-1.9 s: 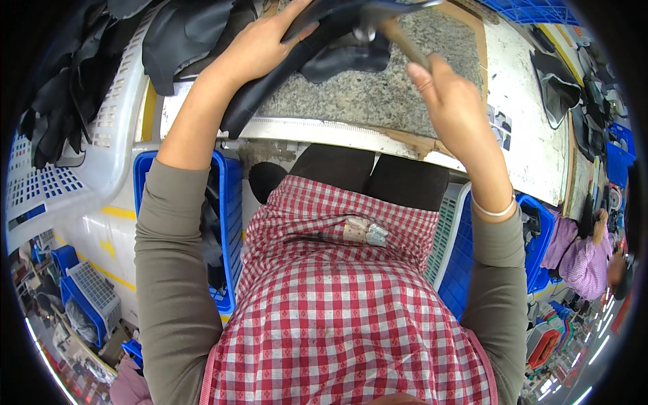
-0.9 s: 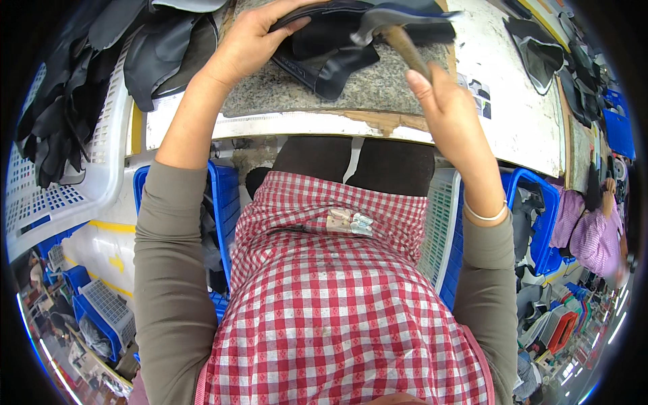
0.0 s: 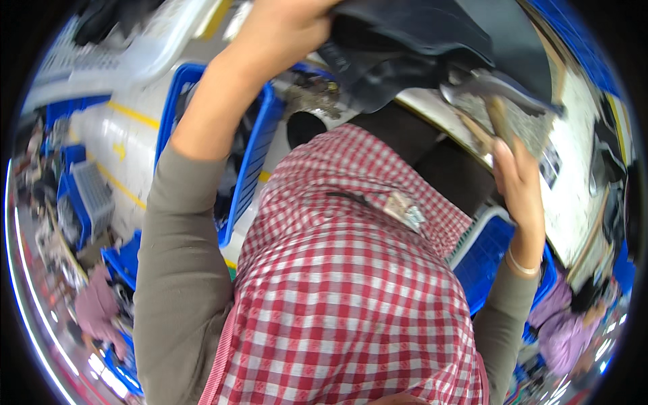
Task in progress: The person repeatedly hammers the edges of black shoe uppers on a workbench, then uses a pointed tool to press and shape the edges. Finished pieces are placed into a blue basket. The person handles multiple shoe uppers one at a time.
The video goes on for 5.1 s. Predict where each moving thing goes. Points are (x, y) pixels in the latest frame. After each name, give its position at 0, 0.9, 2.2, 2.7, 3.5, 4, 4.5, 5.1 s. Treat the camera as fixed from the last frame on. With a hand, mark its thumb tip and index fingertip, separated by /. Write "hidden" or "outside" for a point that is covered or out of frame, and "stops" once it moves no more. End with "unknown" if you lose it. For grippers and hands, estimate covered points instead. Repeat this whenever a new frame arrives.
hammer with wooden handle: (498, 113) (456, 33) (404, 36) (438, 55) (547, 172) (533, 156) (542, 118) (543, 121)
black shoe upper: (415, 49) (215, 176) hidden hidden hidden hidden hidden hidden
black shoe upper: (306, 130) (310, 131) (292, 131) (167, 191) (554, 65) (542, 93) (542, 103) (532, 97)
left hand: (329, 2)/outside (332, 152)/(321, 159) (265, 134)/(266, 136) (121, 132)/(120, 123) (450, 86)/(479, 86) (516, 66)/(547, 78) (554, 85)/(555, 80) (547, 80)/(549, 73)
right hand: (491, 136)/(489, 141) (455, 40)/(468, 36) (413, 55)/(423, 39) (442, 77)/(455, 71) (539, 179)/(530, 176) (530, 177)/(531, 175) (536, 137)/(540, 145) (534, 145)/(536, 154)

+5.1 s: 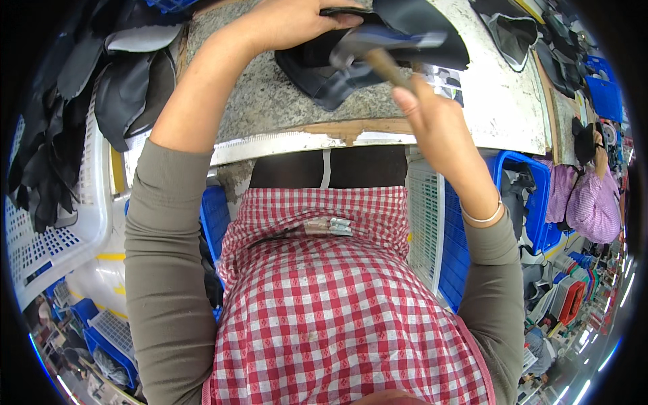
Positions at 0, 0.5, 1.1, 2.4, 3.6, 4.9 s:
hammer with wooden handle: (385, 65) (386, 83) (370, 84) (360, 63) (347, 77) (328, 59)
black shoe upper: (364, 51) (330, 4) (254, 37) (287, 52) hidden hidden
left hand: (350, 27)/(357, 14) outside (239, 49)/outside (259, 82)/(257, 28) (77, 49)/(70, 46) (251, 63)/(244, 38)
right hand: (387, 98)/(404, 100) (394, 112)/(400, 101) (379, 106)/(392, 105) (363, 75)/(387, 77) (349, 92)/(359, 108) (341, 74)/(363, 78)

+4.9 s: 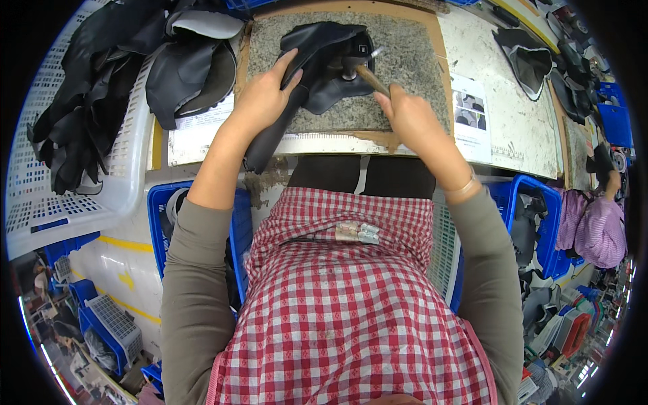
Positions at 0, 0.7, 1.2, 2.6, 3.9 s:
hammer with wooden handle: (369, 78) (369, 68) (397, 79) (386, 108) (409, 127)
black shoe upper: (316, 69) (312, 67) (333, 84) (190, 275) (179, 291)
left hand: (300, 73)/(294, 50) (300, 78)/(294, 50) (355, 45)/(378, 6) (190, 315)/(180, 295) (122, 33)/(110, 11)
right hand: (379, 92)/(397, 99) (370, 98)/(390, 102) (399, 107)/(417, 114) (390, 127)/(403, 141) (407, 149)/(416, 160)

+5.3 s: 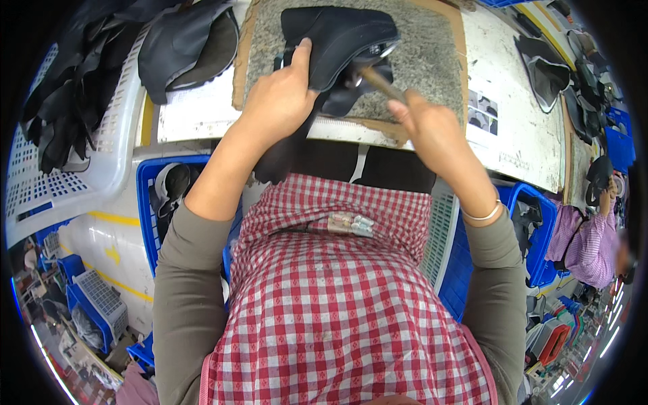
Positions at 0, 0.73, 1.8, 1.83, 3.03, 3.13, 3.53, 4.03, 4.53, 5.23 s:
hammer with wooden handle: (377, 81) (440, 120) (402, 127) (402, 132) (533, 92) (550, 106) (521, 115) stops
silver pen-like pointed tool: hidden hidden hidden hidden hidden hidden hidden (461, 78) (486, 119) (465, 129)
black shoe upper: (334, 56) (424, 61) (405, 50) (374, 55) hidden hidden hidden hidden hidden hidden
black shoe upper: (187, 49) (187, 49) (187, 49) (187, 49) (193, 28) (183, 19) (305, 56) (309, 57) (362, 56) (485, 46)
left hand: (311, 85)/(304, 44) (364, 79)/(393, 40) (337, 71)/(369, 40) (310, 81)/(340, 43) (147, 12)/(139, 16) (115, 13)/(124, 8) outside/(266, 0) (357, 102)/(351, 86) (390, 94)/(390, 85) (159, 0)/(155, 10)
right hand: (389, 102)/(408, 108) (419, 115)/(431, 123) (450, 121)/(450, 132) (452, 122)/(450, 137) (489, 98)/(496, 86) (503, 93)/(511, 84) (454, 75)/(461, 97) (451, 76)/(461, 87) (511, 98)/(501, 95) (458, 115)/(452, 108)

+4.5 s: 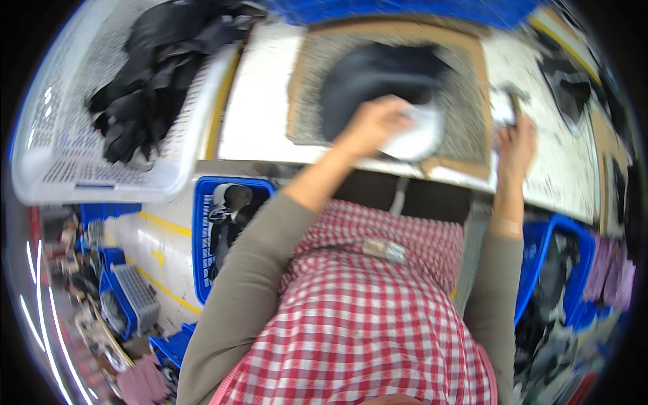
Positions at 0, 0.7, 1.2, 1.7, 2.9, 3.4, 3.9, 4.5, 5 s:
silver pen-like pointed tool: (503, 142) (482, 154) (486, 143) (482, 146) (484, 152) (438, 126) (429, 111) (487, 156) (481, 159)
black shoe upper: (383, 93) (491, 67) stops
black shoe upper: hidden (205, 42) (199, 113) (200, 98) stops
black shoe upper: hidden hidden hidden (163, 31) (287, 59) (356, 68) (354, 67) (415, 58) (418, 47)
left hand: (408, 125)/(409, 117) (215, 38)/(213, 45) (202, 137)/(197, 142) (164, 46)/(165, 25) (304, 99)/(322, 86) (383, 91)/(375, 84) (381, 78)/(373, 75) (452, 94)/(448, 91) (235, 61)/(218, 57)
right hand: (524, 117)/(515, 115) (475, 141)/(470, 135) (476, 132)/(472, 126) (472, 130)/(468, 127) (473, 126)/(469, 118) (406, 115)/(413, 116) (401, 102)/(413, 107) (466, 125)/(464, 120) (468, 130)/(456, 125)

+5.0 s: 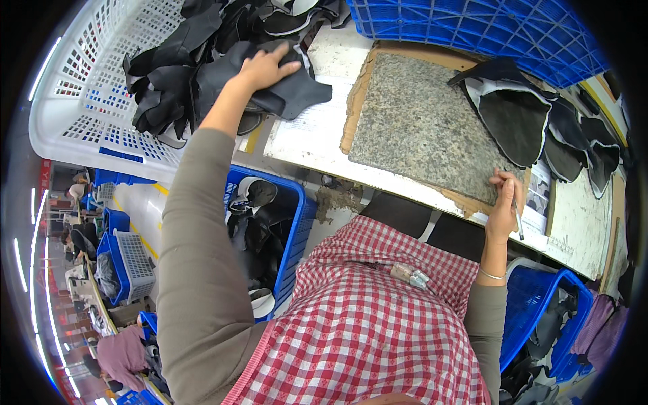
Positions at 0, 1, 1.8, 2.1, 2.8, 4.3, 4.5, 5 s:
silver pen-like pointed tool: (515, 210) (510, 208) hidden hidden hidden (468, 163) (463, 160) (470, 164)
black shoe upper: (265, 86) (237, 110) stops
black shoe upper: hidden (187, 55) (302, 120) (280, 129) (359, 149) (323, 65) stops
black shoe upper: hidden (229, 32) (367, 62) (428, 96) (489, 126) (416, 102) (416, 107) (415, 108)
left hand: (297, 58)/(279, 49) (182, 42)/(169, 49) (331, 173)/(323, 166) (239, 164)/(230, 156) (321, 181)/(342, 181) (438, 128)/(429, 115) (438, 129)/(428, 117) (443, 127)/(430, 112)
right hand: (510, 181)/(500, 173) (500, 182)/(494, 177) (440, 81)/(429, 87) (480, 81)/(481, 75) (548, 111)/(547, 102) (436, 152)/(443, 156) (429, 151)/(438, 158) (440, 155)/(446, 165)

